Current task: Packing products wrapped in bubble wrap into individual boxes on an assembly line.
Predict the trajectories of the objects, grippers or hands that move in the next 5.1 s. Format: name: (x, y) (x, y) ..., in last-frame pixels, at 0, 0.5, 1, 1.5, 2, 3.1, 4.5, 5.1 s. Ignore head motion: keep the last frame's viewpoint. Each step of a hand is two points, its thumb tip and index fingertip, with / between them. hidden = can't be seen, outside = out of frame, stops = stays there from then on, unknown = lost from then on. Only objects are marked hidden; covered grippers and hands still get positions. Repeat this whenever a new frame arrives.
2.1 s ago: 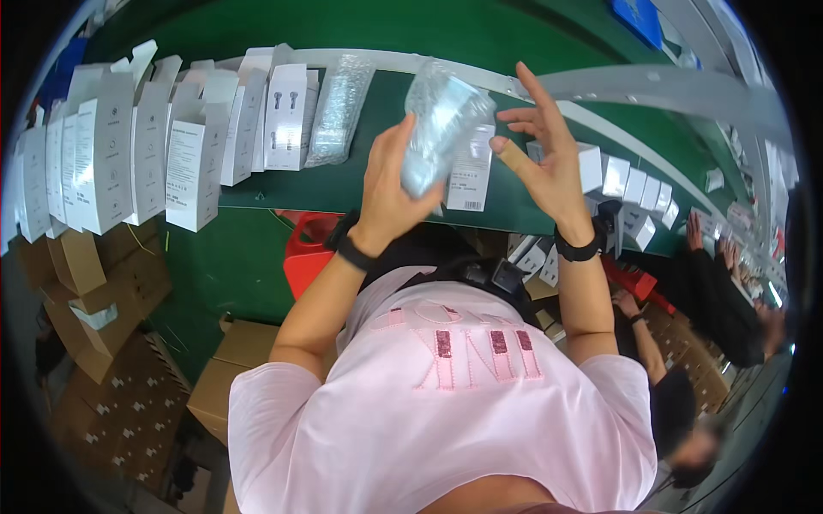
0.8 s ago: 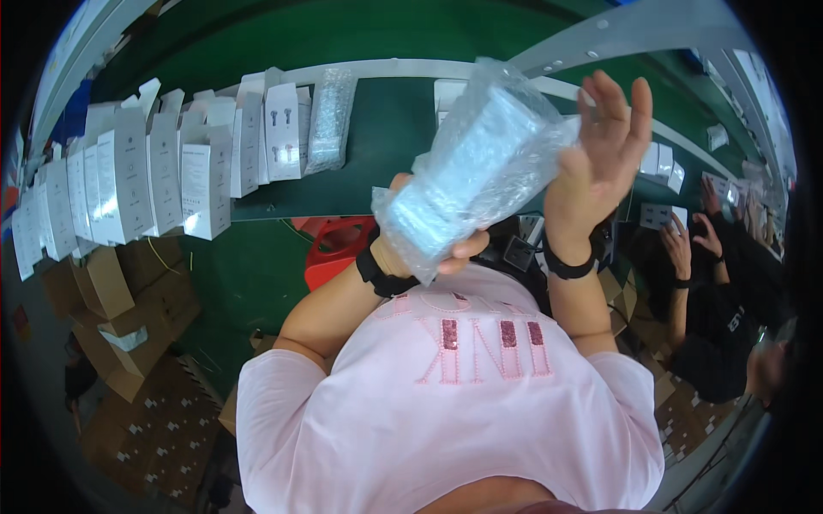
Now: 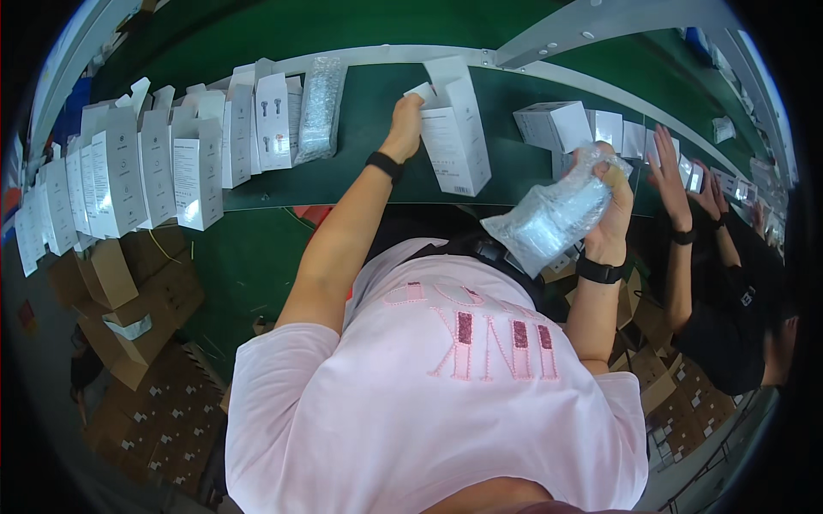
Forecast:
bubble-wrapped light blue product: (559, 212) (573, 204) (594, 54) (579, 155) (570, 158) (552, 169) (513, 204) (283, 171)
white product box: (454, 135) (421, 171) (478, 204) (482, 243) (487, 248) (476, 261) (471, 259) (307, 197)
left hand: (420, 94)/(430, 95) (429, 141)/(466, 151) (477, 113)/(495, 117) (479, 153)/(505, 174) (506, 164)/(528, 188) (488, 159)/(528, 154) (502, 205)/(525, 169) (273, 179)/(291, 162)
right hand: (606, 169)/(593, 144) (637, 143)/(620, 133) (733, 77)/(715, 33) (658, 105)/(607, 56) (619, 132)/(603, 90) (595, 175)/(581, 138) (528, 230)/(512, 185) (411, 118)/(408, 91)

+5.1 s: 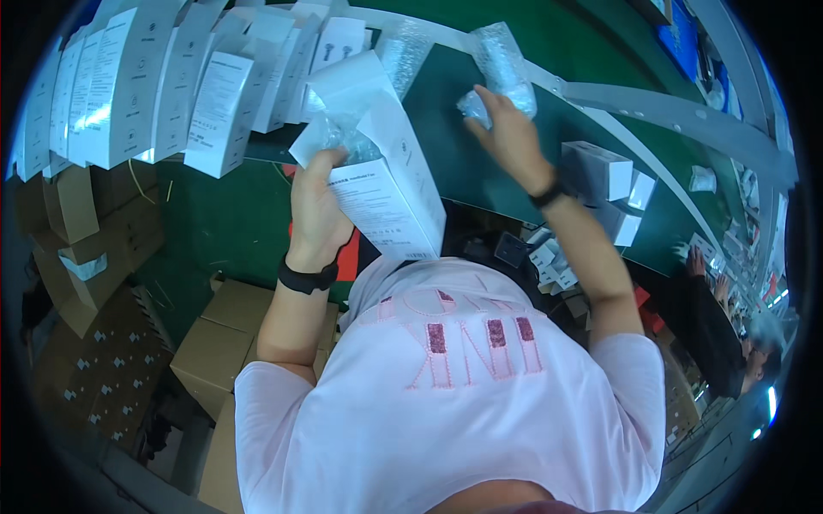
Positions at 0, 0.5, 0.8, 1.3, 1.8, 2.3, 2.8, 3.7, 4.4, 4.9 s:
bubble-wrapped light blue product: (345, 139) (483, 150) hidden hidden hidden hidden hidden hidden hidden hidden
white product box: (382, 180) (453, 211) (499, 248) (519, 261) (575, 266) (581, 283) (588, 291) (605, 226) stops
clear accessory bag: (473, 108) (618, 77) (573, 178) (549, 185) hidden hidden hidden hidden hidden hidden
bubble-wrapped light blue product: (504, 68) (504, 68) (504, 68) (504, 68) (504, 68) (504, 68) (504, 68) (504, 68) (504, 68) (488, 64)
left hand: (331, 145)/(355, 131) (447, 116)/(487, 117) (491, 111)/(545, 139) (528, 228)/(525, 138) (540, 263)/(559, 165) (556, 269)/(553, 183) (566, 270)/(576, 195) (559, 235)/(592, 170) (612, 167)/(583, 118) (465, 120)/(452, 119)
right hand: (476, 118)/(481, 91) (675, 92)/(665, 78) (617, 174)/(611, 158) (572, 237)/(536, 228) (608, 205)/(589, 141) (597, 235)/(582, 192) (598, 260)/(588, 229) (573, 238)/(614, 211) (575, 219)/(633, 217) (479, 83)/(505, 60)

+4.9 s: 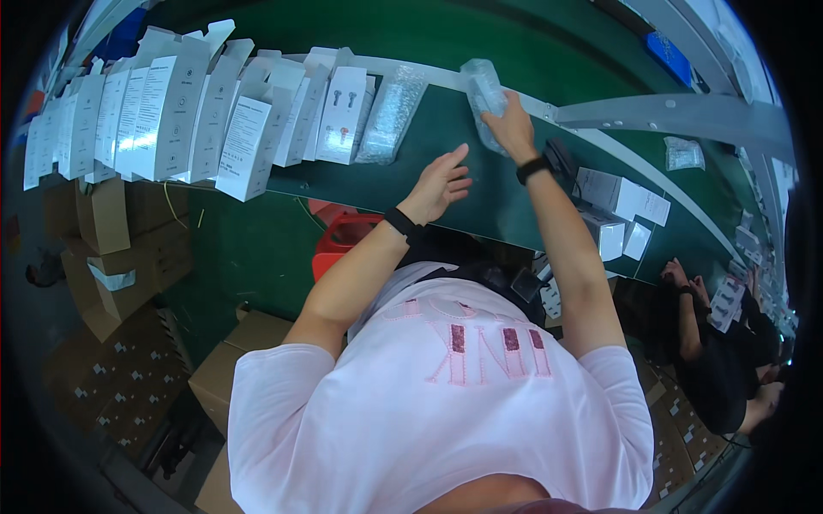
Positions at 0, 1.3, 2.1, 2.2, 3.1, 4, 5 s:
bubble-wrapped light blue product: (486, 100) (448, 166) (536, 229) (529, 237) (570, 271) (616, 235) (424, 149)
white product box: (341, 114) (341, 114) (340, 102) (345, 95) (489, 185) (530, 263) (420, 196)
clear accessory bag with blue strap: hidden hidden hidden hidden hidden (503, 194) (499, 177)
left hand: (464, 153)/(457, 155) (429, 172)/(405, 176) (390, 107)/(363, 86) (364, 110)/(337, 90) (483, 146)/(512, 161) (538, 208)/(549, 193) (372, 138)/(404, 124)
right hand: (479, 119)/(503, 96) (512, 222)/(491, 184) (568, 164)/(549, 160) (562, 180)/(546, 172) (606, 222)/(593, 209) (671, 191)/(654, 174) (512, 167)/(518, 158)

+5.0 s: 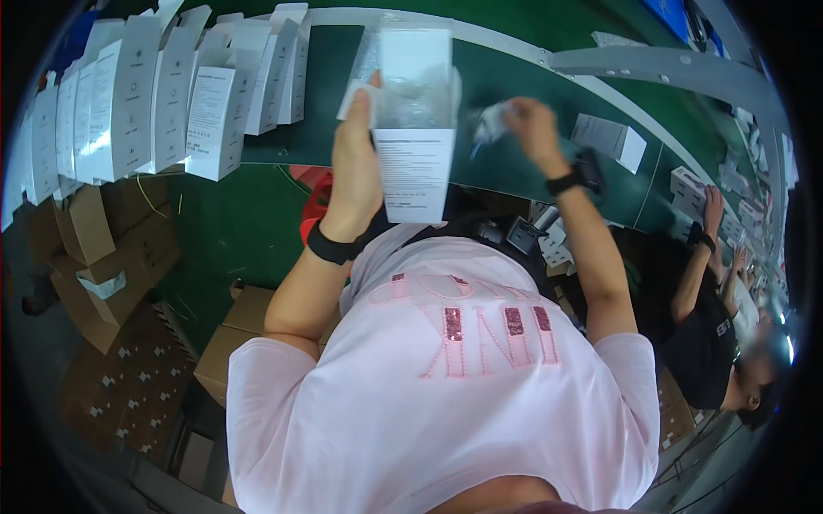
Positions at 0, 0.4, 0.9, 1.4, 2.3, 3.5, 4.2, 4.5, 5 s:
bubble-wrapped light blue product: (414, 100) (530, 133) (510, 134) (491, 135) hidden hidden hidden hidden hidden
white product box: (414, 152) (503, 179) (504, 197) (473, 156) (480, 152) stops
clear accessory bag with blue strap: (492, 125) (605, 79) (578, 103) (590, 109) (387, 97) (460, 106) (487, 75) (499, 79) (510, 84)
small white card with red label: hidden hidden hidden hidden (430, 93) (497, 52) hidden hidden hidden
left hand: (353, 93)/(388, 74) (473, 84)/(497, 87) (484, 96)/(507, 91) (472, 114)/(469, 76) (361, 97)/(357, 85) (430, 65)/(449, 54) (450, 33)/(479, 22) (470, 26)/(504, 18) (501, 20)/(525, 12)
right hand: (506, 114)/(512, 104) (662, 59)/(651, 46) (610, 84)/(592, 76) (606, 98)/(574, 66) (435, 101)/(426, 76) (540, 75)/(526, 55) (540, 40)/outside (537, 50)/(522, 21) (508, 59)/(514, 40)

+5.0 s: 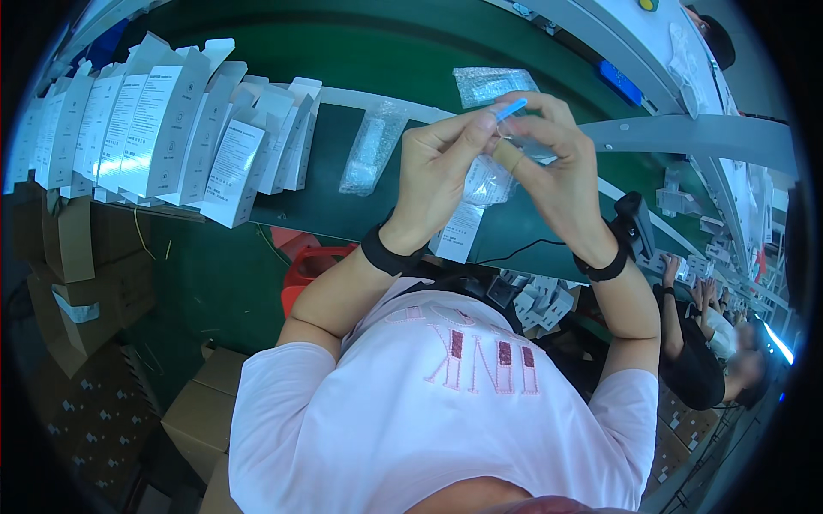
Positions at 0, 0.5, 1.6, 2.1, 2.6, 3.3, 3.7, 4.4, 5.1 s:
white product box: (459, 229) (459, 229) (459, 229) (459, 229) (459, 229) (459, 229) (462, 212) (575, 273) (575, 343)
clear accessory bag with blue strap: (491, 167) (503, 173) (500, 186) (514, 184) (525, 227) (566, 252) (568, 256) (663, 297) (592, 294)
bubble-wrapped light blue product: (494, 85) (494, 85) (494, 85) (494, 85) (494, 85) (472, 124) (441, 151) stops
left hand: (490, 122)/(506, 113) (501, 136)/(514, 133) (492, 152)/(495, 145) (503, 174)/(505, 169) (481, 115)/(465, 70) (455, 136)/(449, 86) (471, 225)/(440, 175) (548, 314)/(566, 234) (541, 333)/(571, 283)
right hand: (492, 149)/(497, 135) (512, 166)/(522, 148) (530, 177)/(536, 164) (524, 198)/(529, 190) (540, 233)/(542, 229) (595, 234)/(586, 226) (588, 244)/(580, 227) (701, 285)/(701, 263) (594, 306)/(589, 288)

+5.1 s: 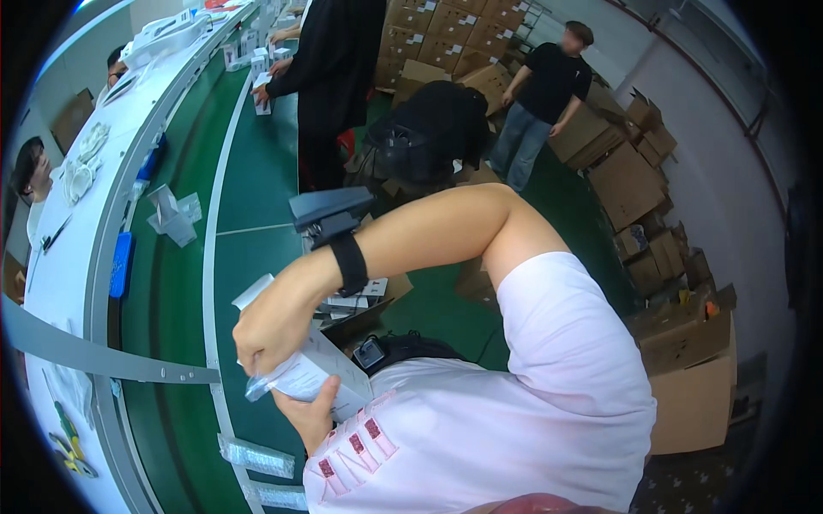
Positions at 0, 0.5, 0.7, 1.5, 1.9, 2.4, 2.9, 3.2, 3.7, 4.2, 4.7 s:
white product box: (321, 366) (309, 386) (326, 416) (263, 469) (255, 455) (251, 306) (220, 274) (220, 274) (220, 274) (220, 274) hidden
white product box: (171, 215) (171, 215) (171, 215) (171, 215) (171, 215) (171, 215) (164, 261) (213, 294) (267, 419) stops
bubble-wrapped light blue product: (188, 208) (188, 208) (188, 208) (188, 208) (188, 208) (188, 208) (188, 208) (171, 273) (197, 256) (225, 337) (247, 447)
left hand: (336, 381)/(282, 355) (323, 373)/(279, 355) (324, 391)/(265, 372) (310, 401)/(265, 400) (304, 393)/(256, 392) (277, 344)/(230, 348) (180, 264)/(150, 293) (225, 302)/(188, 318) (278, 405)/(250, 437) (282, 355)/(232, 357) (284, 481)/(261, 417)
right hand: (274, 385)/(267, 371) (307, 365)/(305, 366) (331, 417)/(346, 411) (271, 388)/(258, 394) (282, 388)/(265, 400) (247, 272)/(242, 267) (192, 244)/(183, 219) (190, 275)/(183, 259) (177, 242)/(183, 239) (188, 310)/(147, 296) (230, 429)/(195, 440)

